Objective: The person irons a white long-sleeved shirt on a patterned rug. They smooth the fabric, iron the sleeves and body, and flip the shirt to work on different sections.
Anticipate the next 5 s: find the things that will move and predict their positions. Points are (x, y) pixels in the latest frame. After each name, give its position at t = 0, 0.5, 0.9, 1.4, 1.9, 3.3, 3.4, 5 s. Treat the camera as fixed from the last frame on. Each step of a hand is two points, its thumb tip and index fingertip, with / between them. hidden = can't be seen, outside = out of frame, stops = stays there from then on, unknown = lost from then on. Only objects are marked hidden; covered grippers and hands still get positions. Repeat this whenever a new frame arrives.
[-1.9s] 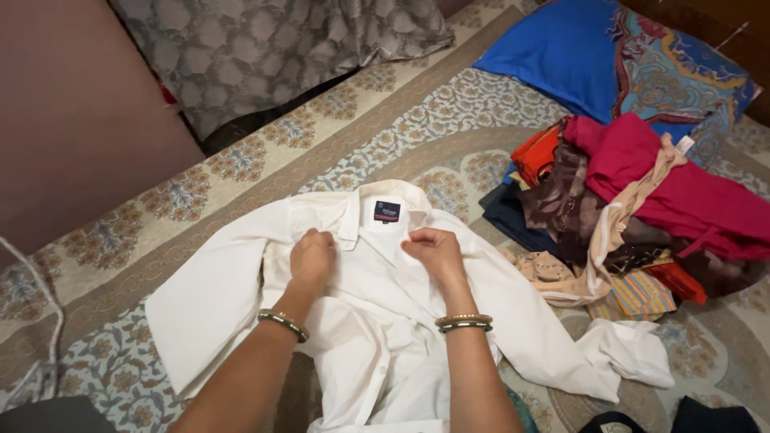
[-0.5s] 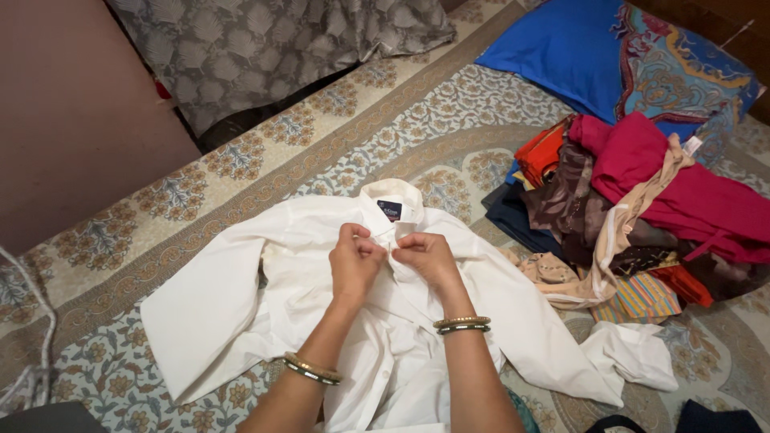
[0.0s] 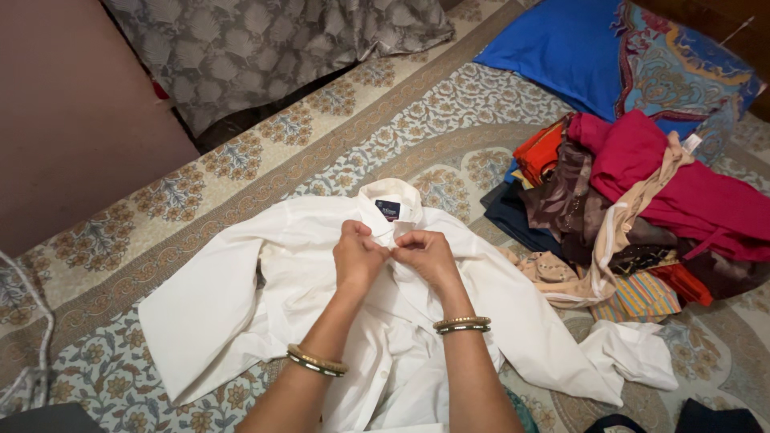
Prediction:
white long-sleeved shirt: (385, 313) (384, 313) (386, 313) (388, 314) (386, 317) (386, 306) (387, 302) (632, 272)
left hand: (382, 248)/(365, 232) (380, 252)/(362, 234) (380, 249)/(369, 232) (386, 239)/(373, 222) (379, 254)/(369, 239) (303, 200)/(306, 194) (309, 193)/(303, 181) unknown
right hand: (395, 253)/(396, 248) (399, 246)/(393, 248) (393, 253)/(393, 253) (396, 254)/(389, 248) (393, 252)/(391, 253) (481, 233)/(486, 217) (478, 240)/(488, 222) unknown

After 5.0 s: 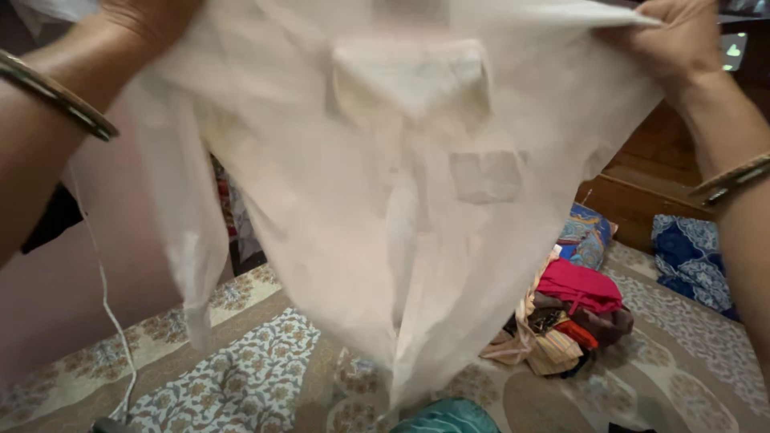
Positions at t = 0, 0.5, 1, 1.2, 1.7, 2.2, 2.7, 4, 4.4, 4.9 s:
white long-sleeved shirt: (391, 192) (355, 236) (353, 264) (351, 256) (351, 273) (344, 284) (346, 297) (342, 312) (337, 307) (343, 285)
right hand: (602, 20)/(605, 36) (582, 66)/(588, 80) (497, 108)/(503, 121) (469, 139)/(475, 149) (432, 200)/(441, 189) (433, 339)/(432, 325) (435, 340)/(439, 330) (365, 384)/(365, 382) (353, 393)/(355, 397) (388, 278)/(388, 277)

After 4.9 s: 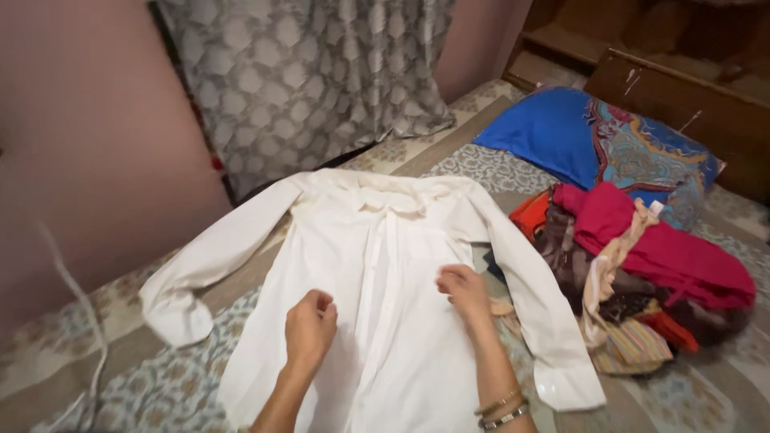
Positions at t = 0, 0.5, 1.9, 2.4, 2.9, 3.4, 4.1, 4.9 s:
white long-sleeved shirt: (375, 301) (389, 264) (385, 248) (382, 284) (381, 297) (377, 304) (374, 294) (371, 304)
left hand: (329, 307)/(326, 302) (387, 188)/(383, 177) (395, 223)/(383, 234) (389, 311)/(382, 315) (355, 380)/(352, 376) outside (333, 428)/(333, 424) (201, 394)/(199, 388)
right hand: (439, 286)/(439, 281) (482, 287)/(479, 286) (496, 280)/(505, 277) (463, 302)/(468, 290) (459, 297)/(466, 284) (354, 335)/(363, 302) (362, 311)/(370, 303) (375, 310)/(370, 305)

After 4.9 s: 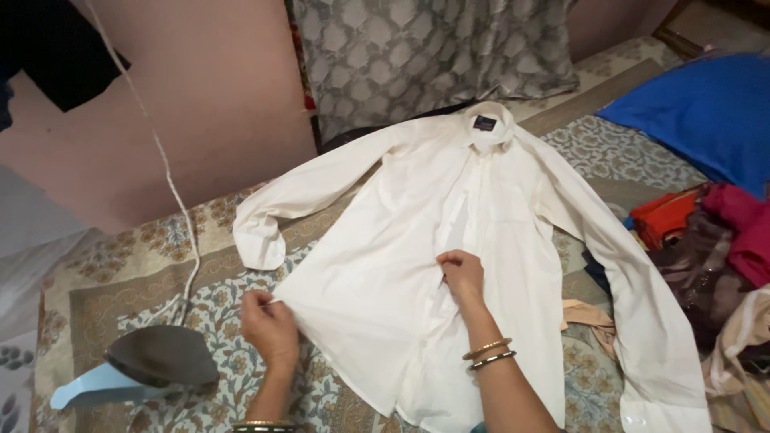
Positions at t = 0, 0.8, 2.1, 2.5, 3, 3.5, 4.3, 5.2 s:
white long-sleeved shirt: (443, 259) (445, 232) (443, 210) (444, 203) (446, 204) (452, 195) (450, 206) (444, 251)
left hand: (275, 303)/(275, 298) (370, 222)/(365, 206) (363, 151)/(359, 148) (372, 139)/(372, 135) (403, 117)/(398, 109) (429, 103)/(429, 103) (481, 145)/(479, 146) (334, 353)/(333, 346)
right hand: (445, 266)/(441, 259) (439, 243)/(444, 226) (450, 231)/(461, 213) (447, 238)/(456, 217) (444, 253)/(448, 233) (445, 249)/(455, 226) (479, 232)/(488, 216) (428, 262)/(434, 235)

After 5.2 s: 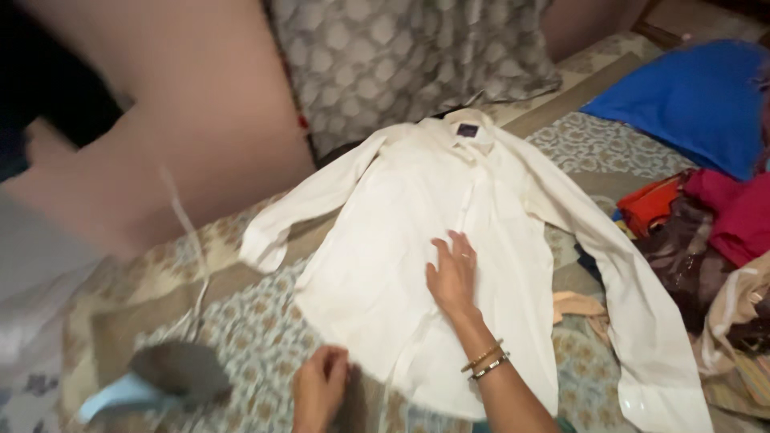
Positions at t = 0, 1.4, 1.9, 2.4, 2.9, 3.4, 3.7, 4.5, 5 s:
light blue corded iron: (162, 382) (162, 382) (162, 382) (162, 382) (164, 386) (352, 347) (383, 348) (375, 320) (336, 281)
left hand: (344, 360)/(342, 354) (309, 301)/(302, 290) (302, 316)/(296, 297) (253, 416)/(255, 410) (153, 381)/(145, 384) (370, 304)/(356, 309) (409, 316)/(388, 318) (397, 283)/(377, 290) (351, 245)/(332, 252)
right hand: (428, 270)/(433, 244) (365, 377)/(370, 375) (365, 381)/(369, 383) (367, 384)/(372, 354) (395, 377)/(398, 352) (432, 302)/(443, 283) (432, 293)/(442, 294) (438, 300)/(441, 304) (437, 297)/(443, 300)

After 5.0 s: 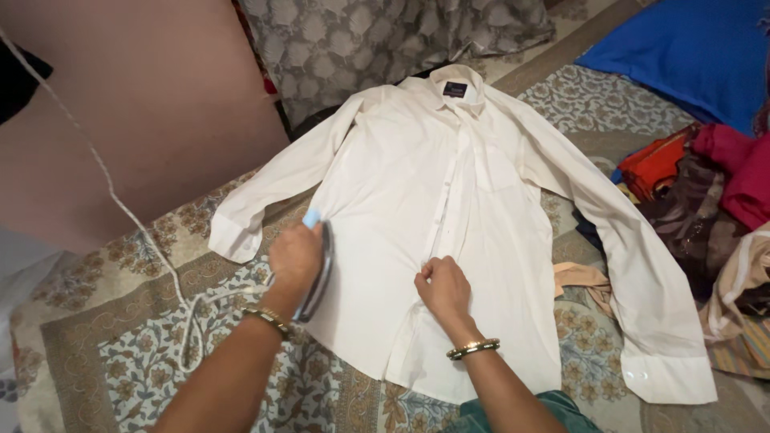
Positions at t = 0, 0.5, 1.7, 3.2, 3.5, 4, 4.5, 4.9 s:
light blue corded iron: (307, 267) (247, 339) (403, 232) (264, 297) (278, 331) (416, 234) (413, 204) (408, 183)
left hand: (322, 225)/(301, 234) (261, 291)/(240, 300) (423, 203)/(408, 208) (272, 257)/(254, 264) (294, 295)/(288, 298) (426, 208)/(411, 209) (431, 175)/(417, 178) (423, 157)/(410, 161)
right hand: (421, 278)/(428, 280) (413, 261)/(430, 241) (439, 263)/(434, 257) (429, 267)/(430, 260) (421, 268)/(433, 245) (425, 260)/(433, 237) (427, 263)/(435, 240) (429, 263)/(435, 243)

